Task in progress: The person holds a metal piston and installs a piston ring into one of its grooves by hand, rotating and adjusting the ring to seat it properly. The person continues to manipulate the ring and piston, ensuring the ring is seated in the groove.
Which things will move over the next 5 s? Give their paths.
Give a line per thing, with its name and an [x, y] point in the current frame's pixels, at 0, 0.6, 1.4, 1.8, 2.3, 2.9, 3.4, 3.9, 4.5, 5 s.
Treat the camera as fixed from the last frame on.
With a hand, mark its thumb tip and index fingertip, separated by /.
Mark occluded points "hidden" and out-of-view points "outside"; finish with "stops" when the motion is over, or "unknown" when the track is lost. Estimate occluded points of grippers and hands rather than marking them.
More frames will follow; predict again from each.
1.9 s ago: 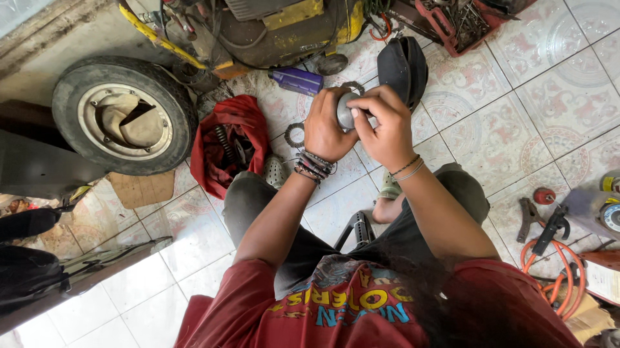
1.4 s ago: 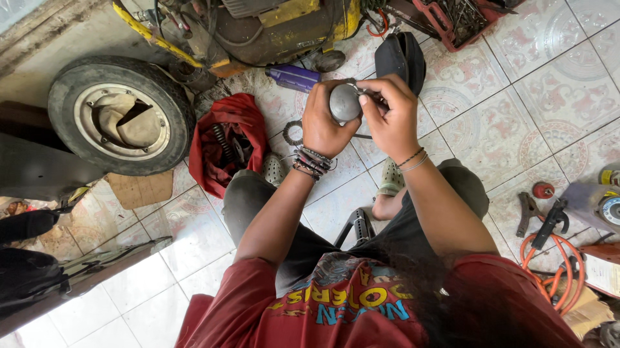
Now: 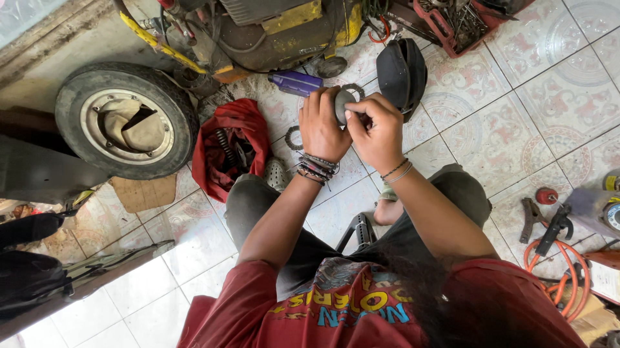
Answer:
gray metal piston: [346, 106] [345, 107] [333, 101] [336, 103] [332, 98] [333, 103] [332, 102] [323, 95] [332, 102] [332, 101]
left hand: [350, 112]/[339, 89] [357, 110]/[340, 90] [348, 103]/[324, 84] [352, 105]/[329, 86] [343, 101]/[324, 80] [348, 104]/[325, 85] [350, 102]/[326, 84] [339, 99]/[316, 75] [345, 101]/[326, 81] [349, 99]/[323, 79]
right hand: [351, 109]/[348, 106] [350, 104]/[350, 99] [339, 120]/[328, 99] [343, 119]/[331, 97] [344, 113]/[331, 93] [343, 116]/[326, 95] [348, 119]/[328, 100] [351, 114]/[332, 98] [346, 116]/[327, 99] [349, 118]/[327, 101]

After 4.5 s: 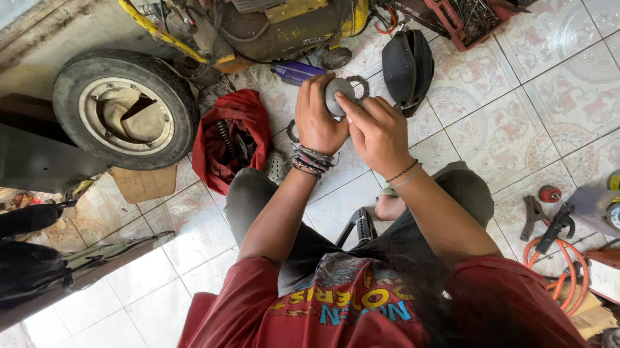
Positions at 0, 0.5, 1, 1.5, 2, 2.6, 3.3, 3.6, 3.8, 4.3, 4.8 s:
gray metal piston: [339, 97] [339, 95] [336, 94] [341, 97] [337, 95] [332, 91] [343, 94] [345, 95] [352, 102] [342, 94] [348, 99]
left hand: [352, 96]/[333, 74] [356, 94]/[330, 73] [355, 92]/[328, 72] [358, 96]/[334, 75] [355, 94]/[330, 72] [353, 94]/[325, 68] [350, 95]/[334, 75] [351, 97]/[337, 78] [359, 104]/[345, 83] [355, 99]/[332, 75] [359, 101]/[340, 81]
right hand: [354, 112]/[334, 94] [357, 114]/[334, 96] [357, 114]/[337, 101] [356, 111]/[337, 94] [355, 110]/[335, 95] [389, 90]/[373, 70] [358, 111]/[341, 86] [356, 112]/[340, 88] [361, 106]/[344, 82] [358, 114]/[339, 92] [360, 112]/[342, 87]

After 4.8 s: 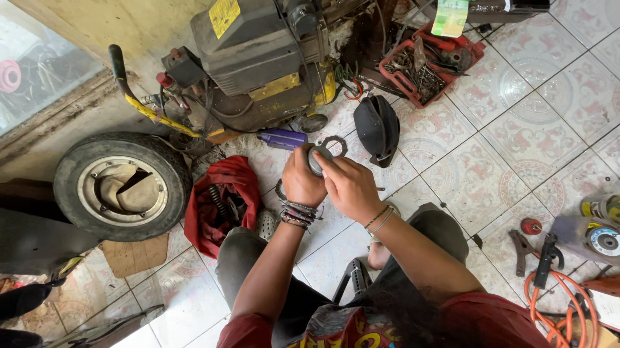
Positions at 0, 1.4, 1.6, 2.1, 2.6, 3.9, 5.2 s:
right hand: [330, 170]/[312, 152] [328, 173]/[315, 155] [325, 168]/[313, 148] [327, 170]/[313, 151] [342, 155]/[329, 138] [326, 174]/[311, 153] [327, 170]/[309, 153]

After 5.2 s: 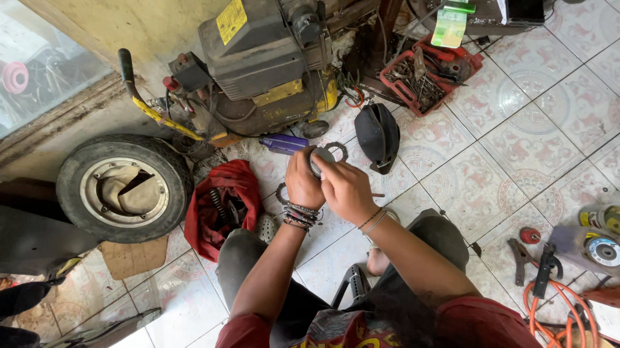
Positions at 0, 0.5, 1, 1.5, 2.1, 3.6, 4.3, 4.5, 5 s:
left hand: [327, 164]/[314, 149] [342, 169]/[318, 139] [334, 161]/[317, 142] [340, 162]/[325, 147] [337, 163]/[323, 147] [342, 166]/[327, 149] [335, 169]/[323, 151] stops
right hand: [328, 173]/[311, 155] [343, 160]/[332, 143] [331, 175]/[316, 156] [338, 163]/[326, 145] [338, 162]/[324, 145] [336, 163]/[320, 149] [328, 177]/[310, 166] [333, 169]/[315, 156] [331, 168]/[314, 154]

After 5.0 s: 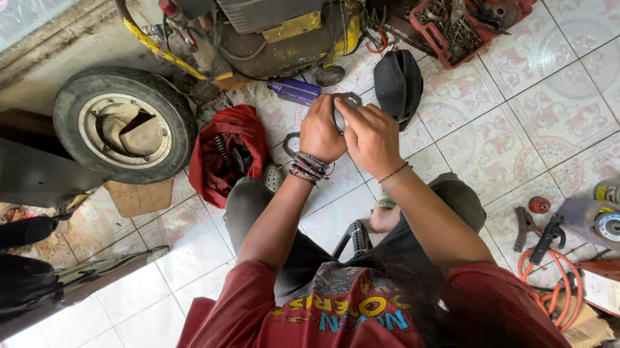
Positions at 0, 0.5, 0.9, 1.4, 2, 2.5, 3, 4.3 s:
left hand: [351, 119]/[341, 101] [347, 119]/[335, 101] [345, 115]/[334, 97] [345, 116]/[335, 98] [344, 119]/[336, 104] [346, 116]/[337, 100] [346, 116]/[335, 98] [354, 108]/[335, 88]

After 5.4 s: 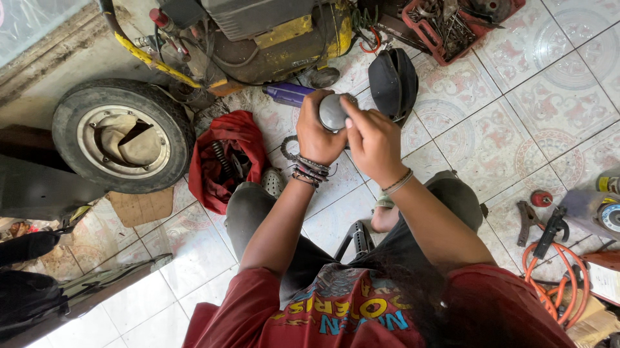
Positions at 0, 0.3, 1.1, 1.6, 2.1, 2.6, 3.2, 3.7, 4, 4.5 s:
gray metal piston: [334, 112] [339, 113] [349, 116] [341, 115] [346, 119] [336, 113] [334, 113] [331, 110] [330, 110] [336, 113]
left hand: [356, 117]/[330, 94] [349, 116]/[335, 94] [350, 123]/[341, 102] [346, 122]/[335, 98] [349, 122]/[339, 104] [345, 121]/[333, 96] [345, 119]/[331, 94] [341, 114]/[325, 92] [339, 114]/[324, 92] [342, 119]/[329, 95]
right hand: [352, 117]/[341, 98] [350, 122]/[341, 100] [352, 117]/[342, 96] [347, 126]/[336, 107] [355, 116]/[344, 98] [351, 118]/[340, 96] [350, 117]/[342, 94] [343, 125]/[336, 103] [339, 128]/[331, 105] [339, 121]/[330, 100]

